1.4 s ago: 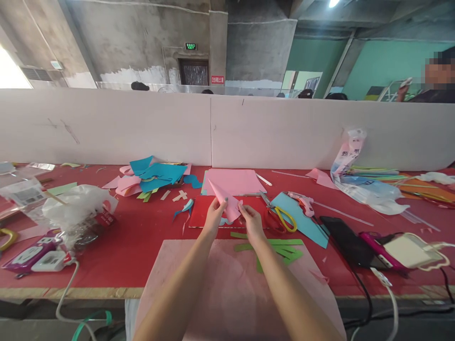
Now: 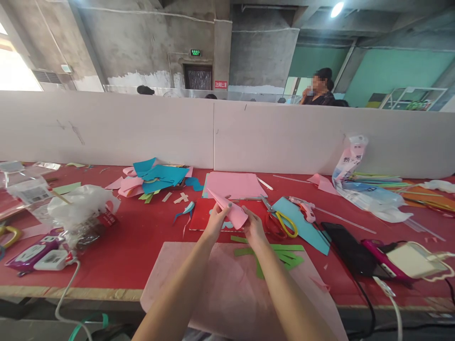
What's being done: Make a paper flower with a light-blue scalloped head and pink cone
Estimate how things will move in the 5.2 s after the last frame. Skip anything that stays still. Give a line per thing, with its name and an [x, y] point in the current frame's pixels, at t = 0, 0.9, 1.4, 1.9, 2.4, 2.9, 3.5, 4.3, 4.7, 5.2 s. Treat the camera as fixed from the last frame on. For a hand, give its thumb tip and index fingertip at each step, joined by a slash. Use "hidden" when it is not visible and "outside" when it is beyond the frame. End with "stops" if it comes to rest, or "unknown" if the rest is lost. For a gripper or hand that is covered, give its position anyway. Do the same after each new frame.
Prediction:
pink paper cone: [230, 209] [224, 207] [222, 205] [222, 205] [224, 204] [226, 205] [227, 205] [230, 204] [231, 205] [235, 204]
right hand: [245, 208]/[242, 213] [240, 210]/[239, 216] [235, 212]/[235, 217] [236, 211]/[235, 217] [234, 213]/[234, 220] [235, 212]/[238, 222] [237, 211]/[239, 220] [242, 209]/[242, 218] [242, 208]/[244, 219] [247, 208]/[245, 209]

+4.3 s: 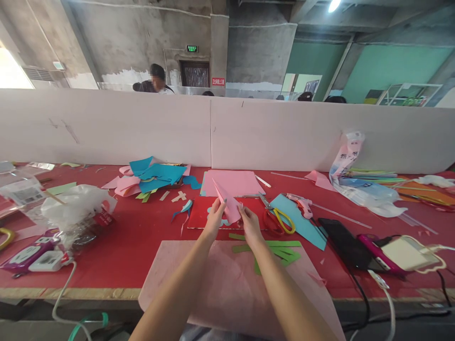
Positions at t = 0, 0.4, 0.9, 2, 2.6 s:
right hand: [240, 206]/[239, 216] [240, 206]/[242, 216] [245, 205]/[243, 207] [242, 205]/[241, 213] [240, 206]/[239, 214]

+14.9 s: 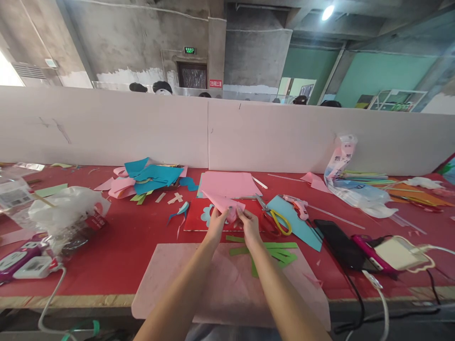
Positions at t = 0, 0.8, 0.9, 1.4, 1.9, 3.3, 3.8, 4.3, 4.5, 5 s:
right hand: [238, 209]/[236, 216] [248, 204]/[237, 208] [247, 203]/[239, 210] [235, 210]/[233, 215] [235, 210]/[233, 214] [237, 209]/[232, 207] [236, 209]/[233, 212] [233, 212]/[228, 213] [236, 209]/[230, 220] [234, 210]/[233, 218]

